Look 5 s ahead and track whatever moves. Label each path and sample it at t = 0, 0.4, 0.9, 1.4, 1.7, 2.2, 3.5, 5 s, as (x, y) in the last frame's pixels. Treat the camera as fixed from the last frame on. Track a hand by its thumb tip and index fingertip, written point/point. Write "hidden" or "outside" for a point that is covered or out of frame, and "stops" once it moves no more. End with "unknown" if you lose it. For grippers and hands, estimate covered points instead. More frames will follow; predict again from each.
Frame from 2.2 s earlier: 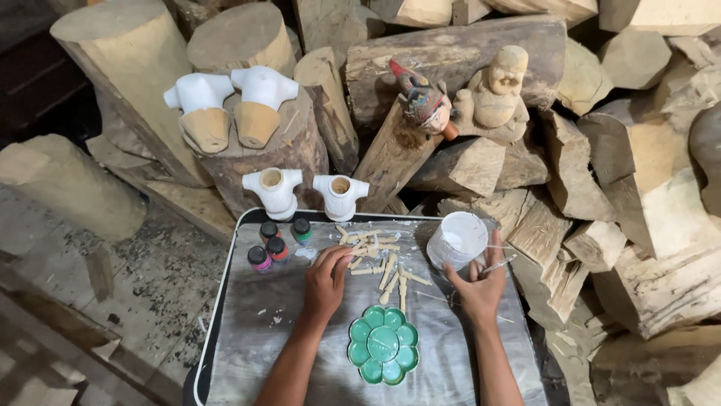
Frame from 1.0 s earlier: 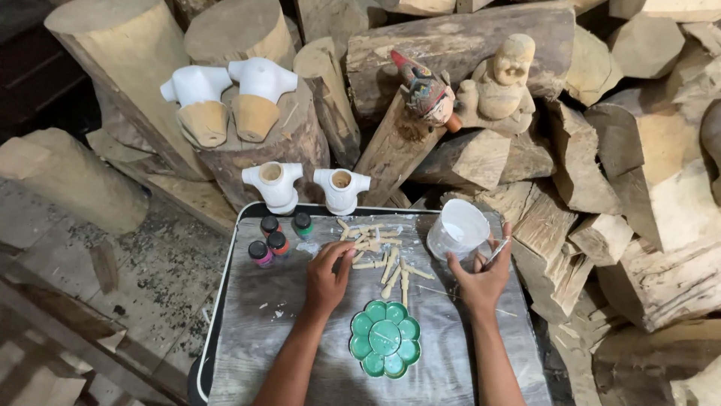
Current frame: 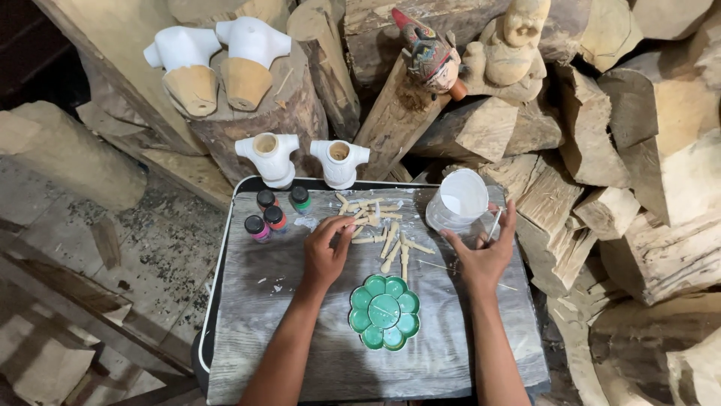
blue-handled paintbrush: (495, 226) (484, 248) (442, 261) (424, 242) (409, 240) (406, 243) (405, 244) (391, 250)
thin wooden skewer: (455, 271) (455, 271) (471, 275) (435, 244) (410, 235) (401, 237) (397, 237) (392, 240)
left hand: (352, 225)/(355, 220) (338, 221)/(345, 216) (340, 221)/(351, 214) (347, 223)/(352, 220) stops
right hand: (444, 230)/(515, 200) (456, 256)/(464, 243) (448, 268)/(447, 263) (425, 246)/(417, 237) (404, 235)/(400, 229) (398, 232)/(398, 228) (400, 232)/(399, 229) (398, 238)/(397, 235)

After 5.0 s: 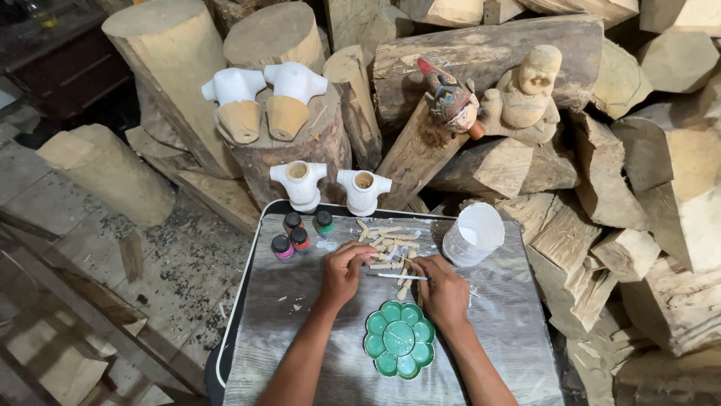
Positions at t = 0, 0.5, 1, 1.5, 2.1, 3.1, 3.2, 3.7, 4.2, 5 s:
blue-handled paintbrush: (408, 277) (417, 277) (441, 275) (442, 269) (433, 264) (498, 220) (493, 222) (484, 227) (503, 211) (507, 193)
thin wooden skewer: (410, 266) (414, 267) (403, 271) (406, 282) (395, 295) (385, 288) (385, 288) stops
small carved wooden puppet limb: (377, 255) (372, 245) (403, 211) (411, 210) (397, 212) (396, 219) (396, 220) (398, 224) stops
left hand: (367, 249)/(377, 253) (361, 248)/(349, 221) (390, 272)/(389, 260) (393, 277)/(402, 273) (391, 287)/(401, 281) (389, 276)/(397, 272) stops
right hand: (415, 266)/(414, 263) (418, 270)/(418, 266) (411, 272)/(408, 272) (403, 271)/(403, 268) (407, 272)/(408, 260) (490, 221)/(499, 224) (487, 223)/(494, 224) (480, 234)/(486, 235) (489, 213)/(499, 207) (498, 190)/(507, 191)

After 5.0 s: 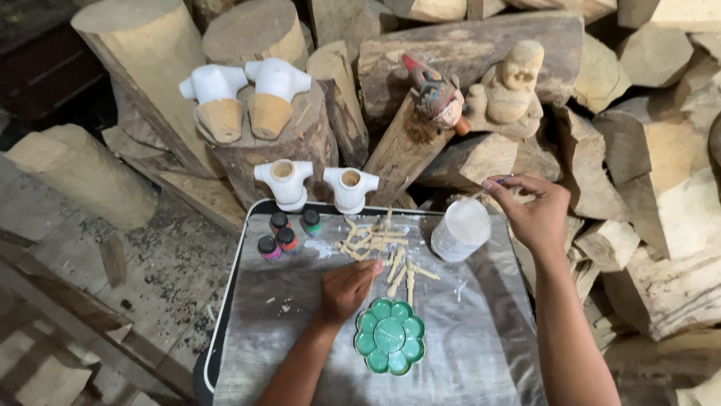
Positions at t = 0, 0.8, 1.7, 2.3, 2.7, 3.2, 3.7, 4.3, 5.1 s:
blue-handled paintbrush: (492, 187) (468, 225) (507, 233) (436, 259) (418, 258) (416, 255) (416, 260) stops
thin wooden skewer: (374, 280) (365, 284) (359, 284) (358, 281) stops
right hand: (483, 184)/(492, 185) (461, 224)/(468, 229) (514, 230)/(506, 233) (434, 262)/(437, 257) (423, 265)/(416, 259) (418, 260)/(412, 253) stops

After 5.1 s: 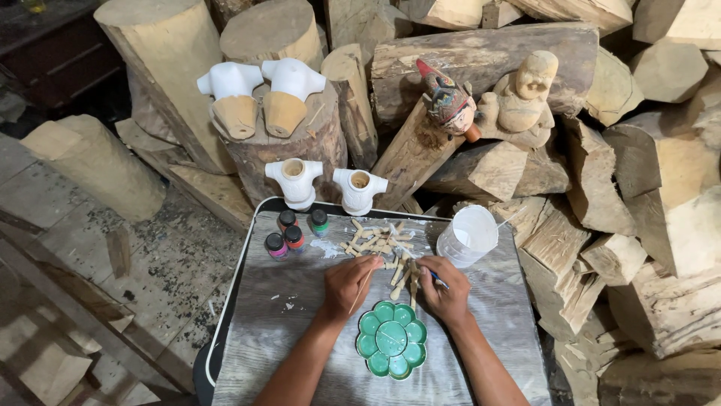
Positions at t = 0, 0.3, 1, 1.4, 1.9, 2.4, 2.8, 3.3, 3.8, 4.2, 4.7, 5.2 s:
small carved wooden puppet limb: (399, 229) (400, 228) (402, 220) (400, 212) (401, 231) (393, 226) (395, 229) (397, 231) (398, 233) (398, 233) (397, 231) (392, 229)
left hand: (380, 263)/(383, 262) (381, 263)/(382, 261) (379, 260)/(376, 261) (371, 258)/(379, 247) (378, 262)/(381, 253) (379, 262)/(382, 256) (380, 263)/(384, 260) (380, 265)/(385, 262) (380, 265)/(387, 264) (381, 266)/(387, 264) (379, 264)/(384, 263) (380, 264)/(383, 260)

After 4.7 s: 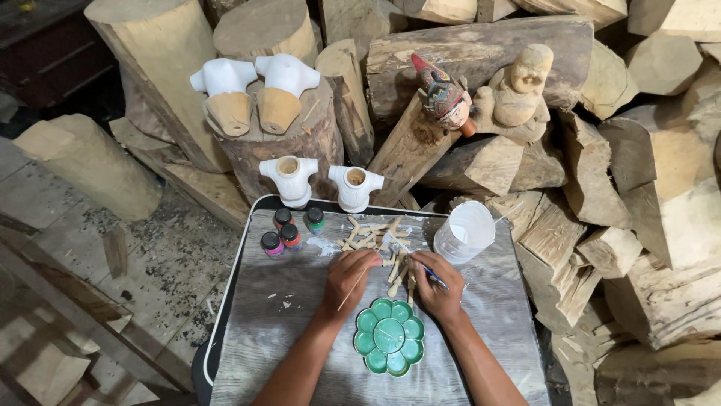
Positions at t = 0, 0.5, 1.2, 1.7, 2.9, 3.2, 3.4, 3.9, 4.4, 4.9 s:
thin wooden skewer: (363, 275) (357, 276) (356, 277) (355, 277) (340, 263) (331, 254) (326, 248) (326, 244) (329, 247) (333, 250)
left hand: (376, 261)/(380, 259) (377, 260)/(379, 256) (377, 258)/(378, 252) (376, 259)/(379, 253) (366, 251)/(371, 246) (360, 246)/(366, 243) (355, 241)/(360, 239) (356, 238)/(362, 238) (358, 239)/(363, 240) (360, 239)/(368, 242)

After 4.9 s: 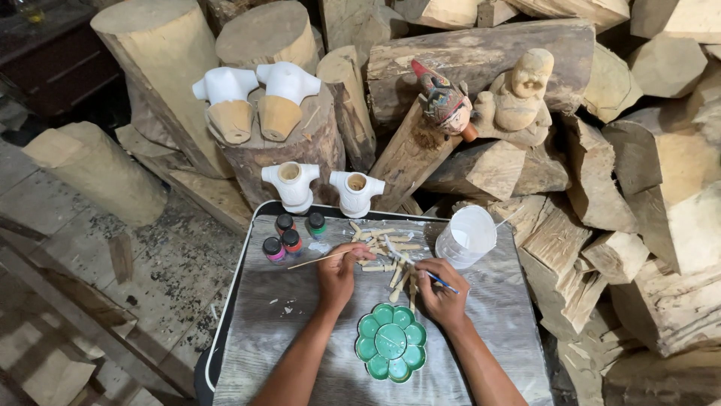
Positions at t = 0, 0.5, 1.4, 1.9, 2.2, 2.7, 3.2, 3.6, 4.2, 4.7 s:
thin wooden skewer: (333, 256) (335, 258) (338, 260) (339, 261) (342, 268) (343, 273) (343, 273) (344, 272) (355, 278) (356, 279)
small carved wooden puppet limb: (399, 239) (397, 240) (397, 239) (397, 239) (389, 239) (403, 234) (398, 225) (398, 223) (412, 234) (411, 230)
left hand: (361, 245)/(369, 248) (363, 248)/(373, 252) (364, 251)/(374, 255) (366, 250)/(375, 253) (367, 254)/(378, 251) (371, 256)/(380, 250) (371, 257)/(381, 253) (372, 257)/(381, 253) (373, 261)/(385, 256) (374, 263)/(386, 256)
right hand: (422, 268)/(416, 265) (423, 265)/(417, 259) (431, 262)/(424, 258) stops

